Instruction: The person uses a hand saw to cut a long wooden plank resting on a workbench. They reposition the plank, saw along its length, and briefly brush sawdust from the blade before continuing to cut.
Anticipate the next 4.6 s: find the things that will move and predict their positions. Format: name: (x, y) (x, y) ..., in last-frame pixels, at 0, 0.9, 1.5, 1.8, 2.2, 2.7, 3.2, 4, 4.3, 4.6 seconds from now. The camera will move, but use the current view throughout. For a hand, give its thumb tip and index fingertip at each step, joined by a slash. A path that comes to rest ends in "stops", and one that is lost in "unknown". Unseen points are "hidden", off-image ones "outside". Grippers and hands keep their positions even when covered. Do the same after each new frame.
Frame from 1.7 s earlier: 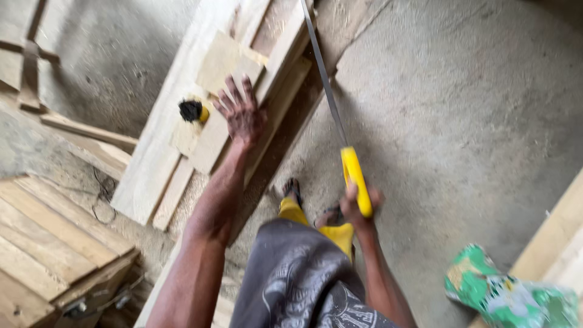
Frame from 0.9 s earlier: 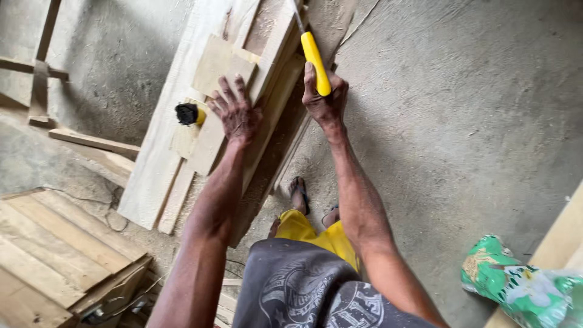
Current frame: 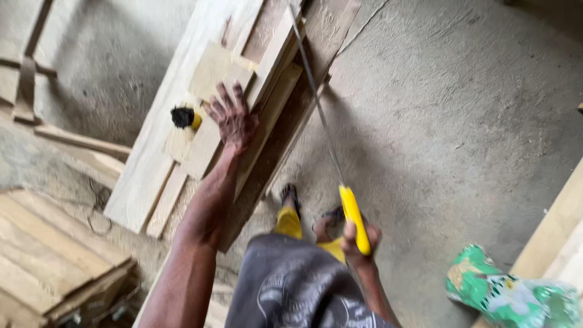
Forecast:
hand saw with yellow handle: (326, 132) (301, 37) (307, 53) (309, 69) (306, 16) (326, 103) (331, 126) (326, 92) (313, 60) (329, 98)
long wooden plank: (259, 86) (258, 80) (258, 80) (261, 88) (261, 71) (259, 83) (260, 79) (260, 79) (259, 83) (259, 70)
left hand: (256, 115)/(234, 81) (254, 110)/(234, 80) (256, 109)/(235, 76) (261, 108)/(235, 82) (260, 104)/(237, 72) (258, 109)/(236, 76) (259, 109)/(238, 76) stops
right hand: (350, 219)/(346, 214) (322, 111)/(326, 115) (327, 129)/(338, 136) (334, 142)/(330, 142) (313, 81)/(314, 90) (346, 186)/(348, 196) (357, 216)/(359, 225) (346, 176)/(347, 178) (330, 138)/(333, 149) (350, 182)/(352, 187)

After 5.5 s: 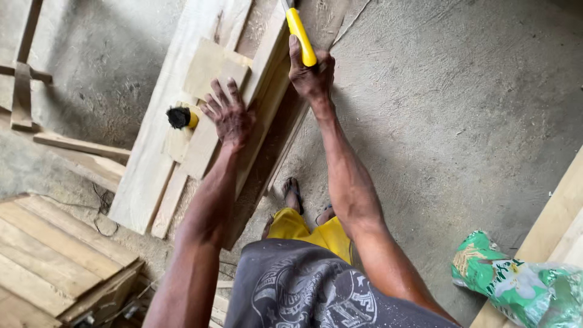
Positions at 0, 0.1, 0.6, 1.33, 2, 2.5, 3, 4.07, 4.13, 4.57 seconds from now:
hand saw with yellow handle: (290, 9) (299, 40) (290, 18) (292, 27) (294, 33) (289, 34) (316, 93) (316, 101) (325, 125) (295, 37)
right hand: (299, 52)/(302, 62) (316, 106)/(313, 114) (300, 68)/(301, 85) (309, 107)/(310, 108) (313, 99)/(311, 100) (304, 84)/(302, 92) (337, 168)/(338, 173) (334, 177)/(334, 183) (343, 200)/(345, 206) (315, 103)/(312, 115)

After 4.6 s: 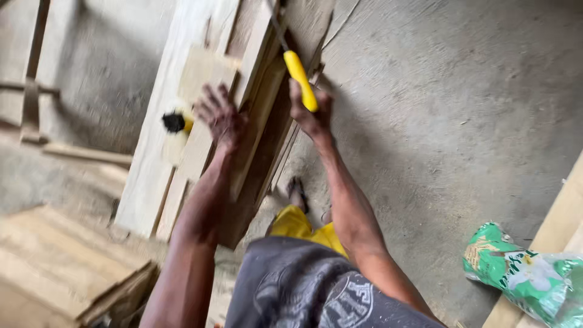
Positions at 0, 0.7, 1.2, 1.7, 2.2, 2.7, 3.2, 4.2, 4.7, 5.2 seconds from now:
hand saw with yellow handle: (281, 36) (291, 48) (276, 0) (298, 69) (324, 126) (309, 96) (286, 21) (331, 112) (333, 137) (301, 39)
long wooden plank: (243, 87) (251, 83) (250, 77) (254, 95) (255, 87) (248, 86) (246, 89) (249, 79) (249, 92) (250, 82)
left hand: (251, 111)/(224, 86) (253, 111)/(226, 83) (251, 109)/(225, 80) (250, 116)/(226, 83) (252, 115)/(227, 84) (253, 111)/(226, 84) (257, 104)/(228, 83) (256, 101)/(228, 74) (255, 108)/(228, 82) (256, 109)/(228, 85)
right hand: (306, 101)/(305, 113) (318, 129)/(318, 130) (287, 51)/(288, 54) (323, 139)/(327, 144) (345, 196)/(349, 201) (329, 161)/(330, 172) (308, 81)/(303, 88) (332, 172)/(332, 173) (338, 180)/(338, 186) (313, 104)/(314, 117)

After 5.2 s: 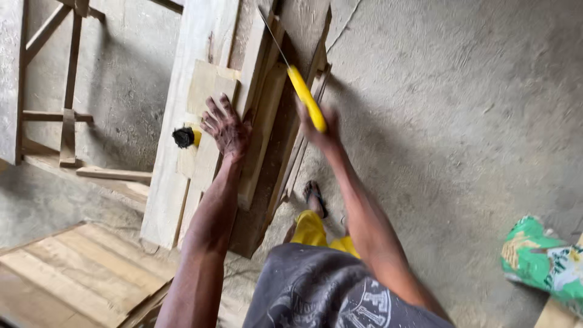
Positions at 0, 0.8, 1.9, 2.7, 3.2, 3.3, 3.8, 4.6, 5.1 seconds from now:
hand saw with yellow handle: (281, 51) (296, 72) outside (196, 26) (202, 34) (208, 38) (199, 45) stops
long wooden plank: (245, 96) (246, 98) (235, 170) stops
small wooden offcut: hidden hidden outside (317, 73) (446, 154) (453, 184) outside hidden hidden
left hand: (250, 121)/(220, 101) (251, 117)/(220, 98) outside (306, 69)/(303, 73) (432, 169)/(433, 166) (437, 174)/(438, 175) outside (415, 156)/(421, 152) (413, 125)/(418, 123)
right hand: (299, 112)/(303, 124) (328, 132)/(333, 145) outside outside outside outside (312, 44)/(312, 41) (282, 47)/(274, 23) (272, 44)/(262, 33)

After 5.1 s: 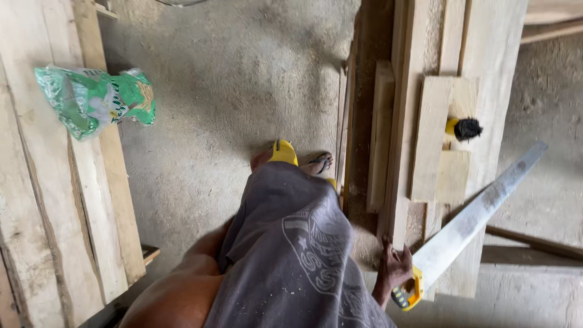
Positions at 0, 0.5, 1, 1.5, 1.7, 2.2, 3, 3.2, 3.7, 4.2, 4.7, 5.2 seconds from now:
long wooden plank: (405, 109) (409, 100) (416, 124) (358, 104) (344, 104) (319, 87) (353, 26) (369, 12) (362, 42) (313, 128) (338, 97) (363, 73)
left hand: (257, 191)/(254, 192) (251, 185)/(251, 188) (235, 183)/(233, 187) (293, 153)/(305, 152) (290, 152)/(306, 153) (264, 132)/(266, 131) (229, 86)/(222, 62) (224, 73)/(216, 49) (211, 15)/outside outside outside outside
right hand: (385, 235)/(397, 241) (390, 236)/(399, 249) (410, 244)/(427, 267) (321, 208)/(320, 211) (284, 197)/(285, 199) (257, 158)/(253, 164) (336, 47)/(318, 46) (364, 19)/(348, 12) (346, 13)/(337, 1) (339, 64)/(344, 47) (382, 109)/(396, 95) (390, 112)/(406, 97)

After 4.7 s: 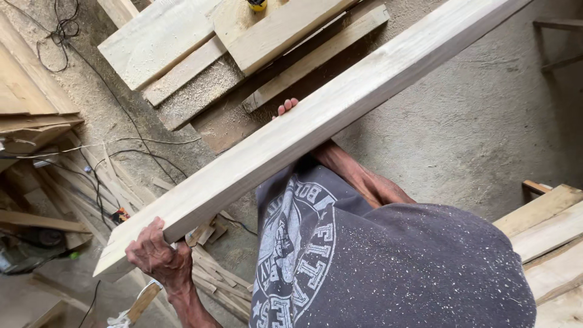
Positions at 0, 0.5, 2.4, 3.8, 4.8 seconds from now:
hand saw with yellow handle: hidden hidden hidden outside (302, 97)
long wooden plank: (305, 126) (283, 114) (311, 55) (262, 98) (345, 43)
left hand: (172, 230)/(162, 221) (160, 231)/(138, 212) (173, 158)/(159, 143) (131, 174)/(145, 174) (210, 127)/(221, 129)
right hand: (310, 98)/(294, 96) (308, 87)/(286, 81) outside outside (377, 137)/(382, 129)

